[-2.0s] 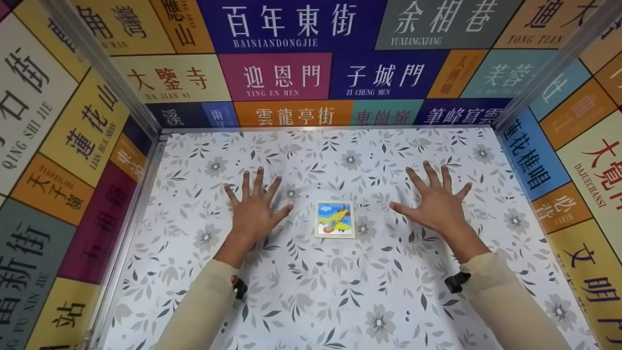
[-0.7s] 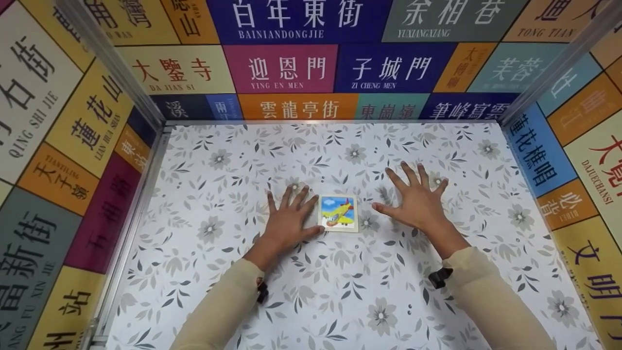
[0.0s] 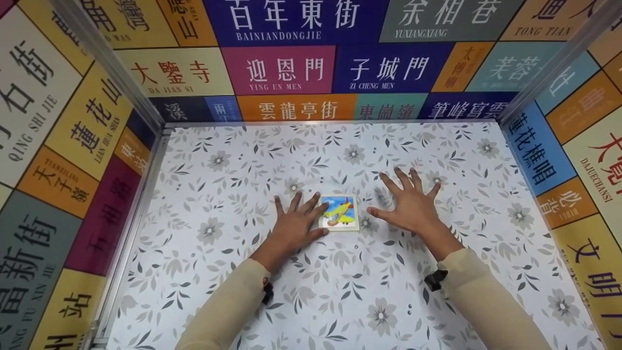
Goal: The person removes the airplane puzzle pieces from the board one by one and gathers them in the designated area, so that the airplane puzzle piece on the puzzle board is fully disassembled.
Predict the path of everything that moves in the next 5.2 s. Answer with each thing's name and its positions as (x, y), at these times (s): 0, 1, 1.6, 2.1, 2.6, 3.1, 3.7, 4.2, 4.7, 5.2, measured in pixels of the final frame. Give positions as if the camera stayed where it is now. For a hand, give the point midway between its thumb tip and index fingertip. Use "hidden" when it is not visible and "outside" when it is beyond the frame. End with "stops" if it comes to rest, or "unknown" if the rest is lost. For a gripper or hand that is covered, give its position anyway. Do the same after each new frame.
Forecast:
right hand: (381, 187) (366, 197) (351, 202) (344, 202) (340, 199) (338, 199) (339, 197) (337, 196) (335, 199) (332, 203)

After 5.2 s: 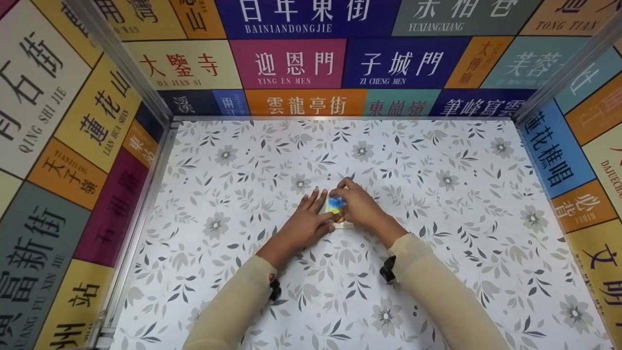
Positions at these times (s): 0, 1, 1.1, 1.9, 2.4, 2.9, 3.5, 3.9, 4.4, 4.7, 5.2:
blue puzzle piece with white cloud: (334, 200) (335, 201) (335, 201) (334, 202) (334, 201) (350, 200) (375, 201) (381, 200) stops
right hand: (339, 200) (340, 196) (340, 196) (340, 196) (339, 196) (356, 197) (381, 197) (389, 197) (389, 197) (389, 197) (383, 198)

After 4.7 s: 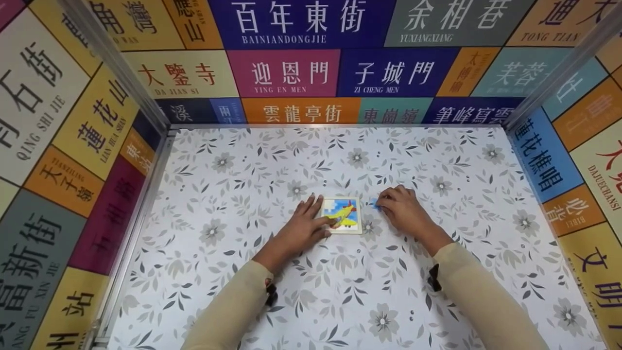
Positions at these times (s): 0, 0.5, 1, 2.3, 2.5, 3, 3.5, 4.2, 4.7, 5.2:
right hand: (384, 202) (378, 204) (354, 202) (343, 200) stops

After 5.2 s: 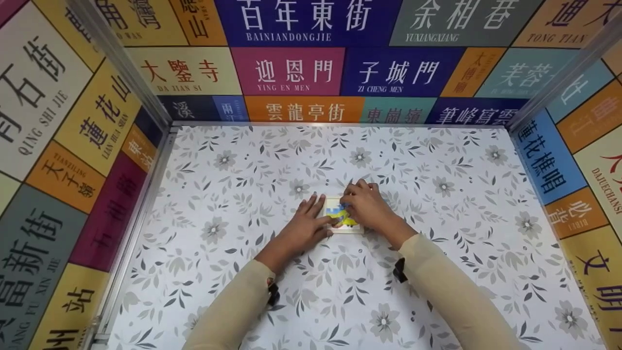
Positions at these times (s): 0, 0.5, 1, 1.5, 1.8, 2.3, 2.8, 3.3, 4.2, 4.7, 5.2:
blue sky puzzle piece: (343, 205) (352, 205) (369, 205) (385, 202) (390, 202) (397, 204) stops
right hand: (349, 201) (358, 201) (375, 201) (387, 198) (394, 197) (402, 199) (404, 200) (404, 201) (395, 202) (375, 201) (358, 200)

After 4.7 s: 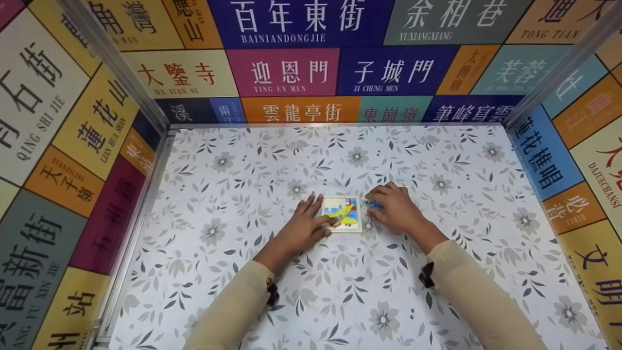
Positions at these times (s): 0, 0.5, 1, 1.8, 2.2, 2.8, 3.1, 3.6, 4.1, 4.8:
puzzle piece with red and yellow airplane tail: (351, 202) (351, 202) (352, 203) (352, 204) (352, 204) (354, 205) (352, 206) (357, 209) (377, 206) (400, 204)
right hand: (372, 200) (356, 199) (354, 199) (355, 201) (355, 202) (355, 202) (354, 204) (362, 205) (382, 202) (405, 199)

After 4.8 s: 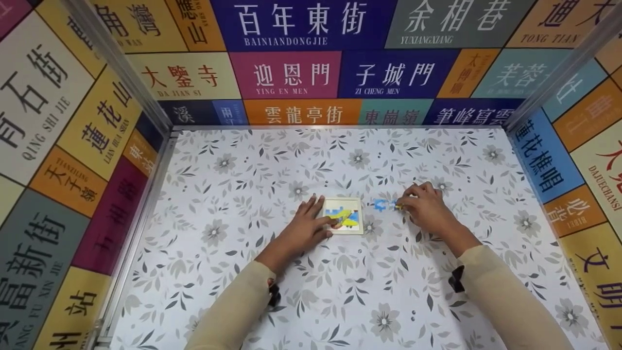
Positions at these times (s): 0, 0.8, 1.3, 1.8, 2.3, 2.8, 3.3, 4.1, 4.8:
puzzle piece with red and yellow airplane tail: (400, 206) (412, 207) stops
right hand: (406, 201) (417, 202) (425, 200) (426, 200) (421, 204) (421, 201) (421, 202) (393, 199) (368, 201)

